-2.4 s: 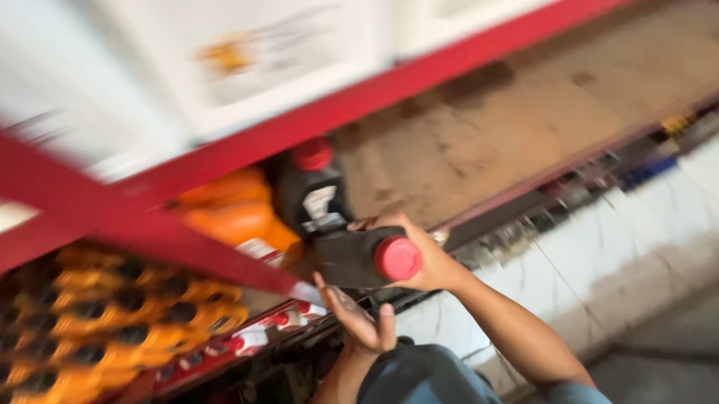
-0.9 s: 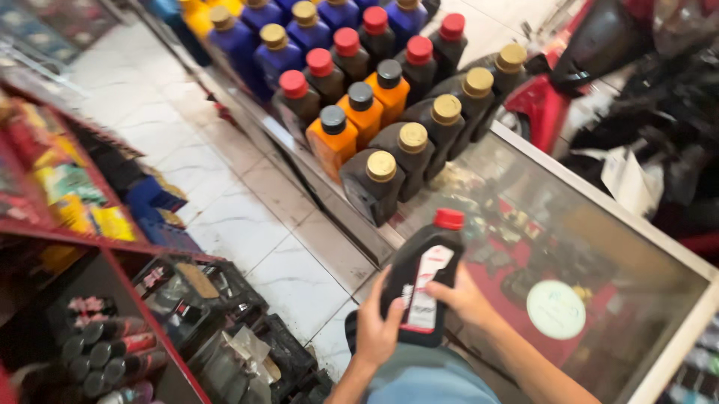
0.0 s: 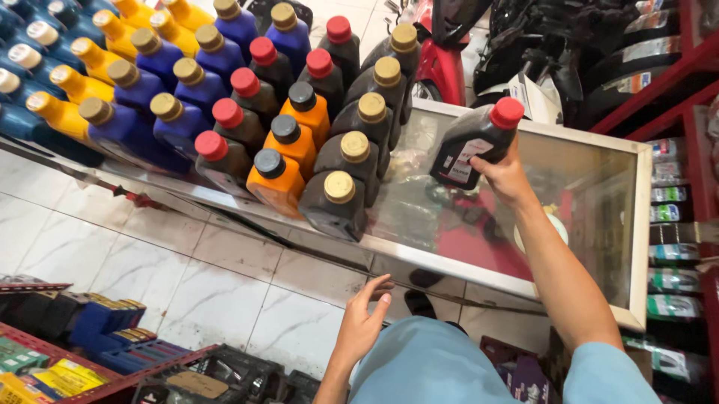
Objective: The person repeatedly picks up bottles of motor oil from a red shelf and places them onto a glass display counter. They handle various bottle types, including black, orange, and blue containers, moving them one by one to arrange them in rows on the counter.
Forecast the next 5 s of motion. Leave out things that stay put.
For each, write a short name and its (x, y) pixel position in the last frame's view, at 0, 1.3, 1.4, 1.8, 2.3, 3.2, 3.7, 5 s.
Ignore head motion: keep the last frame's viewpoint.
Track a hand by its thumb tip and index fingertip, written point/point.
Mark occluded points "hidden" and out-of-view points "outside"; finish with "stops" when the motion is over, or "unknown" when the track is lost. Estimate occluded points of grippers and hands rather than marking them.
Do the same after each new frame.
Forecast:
black oil bottle with red cap: (474, 146) (438, 83) (436, 83) (413, 64) stops
black oil bottle with red cap: hidden hidden hidden hidden hidden outside outside (417, 164)
left hand: (387, 296)/(388, 276) (389, 279)/(382, 263) (392, 280)/(383, 265) (392, 305)/(378, 292) (371, 396)/(353, 392) outside outside (368, 285)/(357, 262)
right hand: (469, 164)/(491, 123) (424, 122)/(440, 90) (422, 124)/(446, 91) (399, 234)/(400, 225) (329, 395)/(317, 401) outside outside (409, 172)/(420, 136)

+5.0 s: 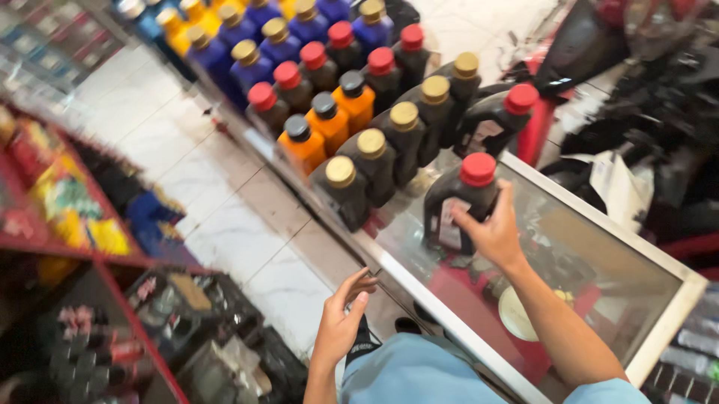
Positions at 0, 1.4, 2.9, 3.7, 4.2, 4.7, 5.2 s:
black oil bottle with red cap: (461, 208) (471, 153) hidden hidden (428, 139) stops
black oil bottle with red cap: outside outside outside outside outside (349, 280) (390, 200)
left hand: (366, 295)/(367, 269) (338, 280)/(341, 262) outside outside outside (349, 299)/(332, 267) (345, 270)/(352, 253)
right hand: (454, 212)/(480, 183) (457, 192)/(492, 173) outside outside (148, 361)/(155, 339) (367, 240)/(367, 221) (395, 209)/(433, 179)

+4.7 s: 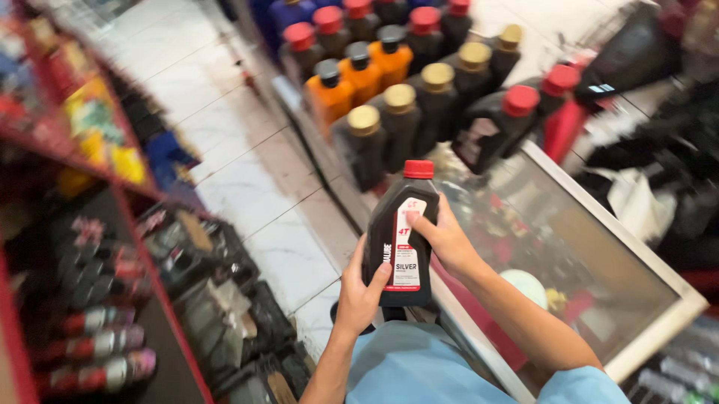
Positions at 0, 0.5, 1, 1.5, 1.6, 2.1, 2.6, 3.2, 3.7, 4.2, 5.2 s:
black oil bottle with red cap: (402, 238) (452, 168) (444, 154) (430, 130) stops
black oil bottle with gold cap: outside outside outside outside outside outside outside outside outside outside (291, 257)
left hand: (387, 263)/(373, 232) (384, 238)/(391, 224) (342, 226)/(346, 228) (349, 227)/(349, 228) (346, 232)/(346, 233) (336, 271)/(335, 272) (286, 297)/(287, 295) outside outside outside (281, 314)/(258, 271)
right hand: (413, 211)/(413, 194) (442, 188)/(486, 164) (432, 203)/(452, 187) (426, 190)/(454, 180) (428, 192)/(455, 179) (426, 195)/(453, 178) (343, 214)/(354, 207) outside outside outside (298, 273)/(286, 204)

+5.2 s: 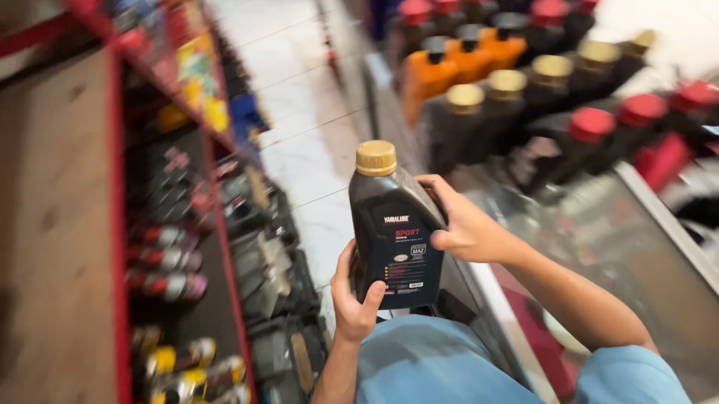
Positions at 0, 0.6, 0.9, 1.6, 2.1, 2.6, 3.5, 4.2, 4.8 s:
black oil bottle with gold cap: (397, 233) (546, 262) (565, 225) (532, 139) (526, 143) (460, 137) stops
left hand: (381, 283)/(360, 239) (452, 280)/(461, 260) (434, 254)/(446, 241) (409, 230)/(418, 219) (409, 233)/(418, 223) (388, 233)/(393, 220) (285, 285)/(277, 274) outside outside
right hand: (422, 248)/(407, 182) (530, 288)/(569, 262) (546, 262)/(606, 250) (513, 212)/(579, 196) (501, 220)/(540, 211) (472, 242)/(494, 242) (373, 208)/(374, 201) outside outside

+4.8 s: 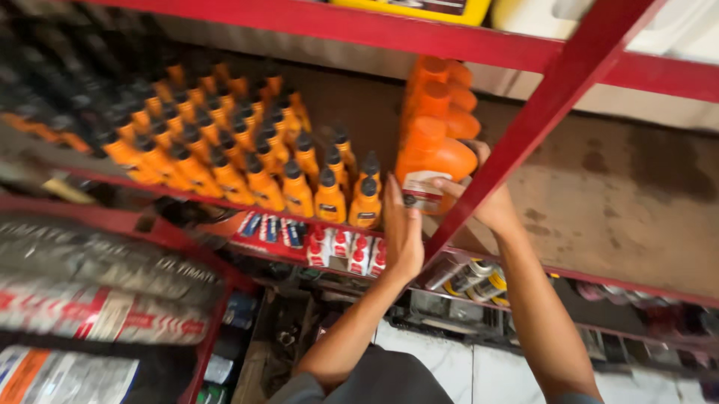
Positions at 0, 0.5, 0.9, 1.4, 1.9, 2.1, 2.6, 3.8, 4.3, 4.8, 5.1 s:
orange oil bottle with orange cap: (433, 166) (465, 164) (560, 238) (598, 335) outside outside outside outside hidden hidden hidden
left hand: (415, 209)/(393, 178) (420, 233)/(415, 204) (506, 289)/(506, 270) (596, 336)/(592, 309) outside outside outside outside outside outside outside
right hand: (438, 184)/(463, 141) (480, 170)/(496, 140) (590, 227)/(601, 211) (646, 319)/(635, 310) outside outside outside outside outside outside outside

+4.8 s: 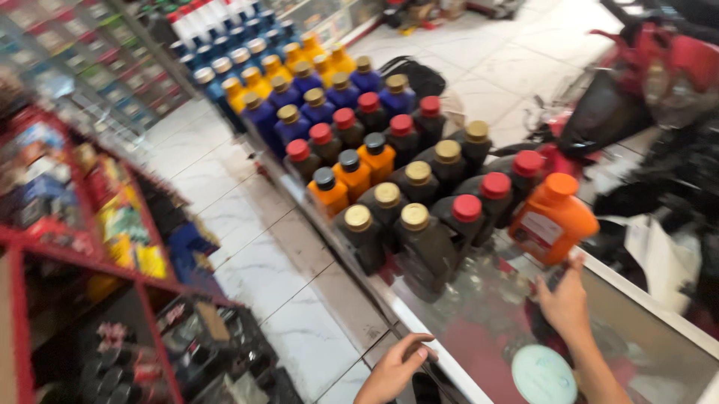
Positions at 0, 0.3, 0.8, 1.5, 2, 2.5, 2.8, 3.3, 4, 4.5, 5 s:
orange oil bottle with orange cap: outside outside outside outside outside outside outside (294, 361) (525, 242) (512, 246) (505, 210)
left hand: (425, 351)/(433, 340) (412, 356)/(419, 343) (315, 398)/(310, 380) outside outside outside outside (310, 389)/(283, 361) (504, 285)/(481, 237) (465, 284)/(466, 260) (442, 279)/(449, 268)
right hand: (539, 276)/(582, 254) (519, 285)/(561, 251) (342, 345)/(340, 326) outside outside outside outside (300, 349)/(294, 314) (508, 262)/(544, 237) (502, 271)/(530, 247) (494, 237)/(520, 221)

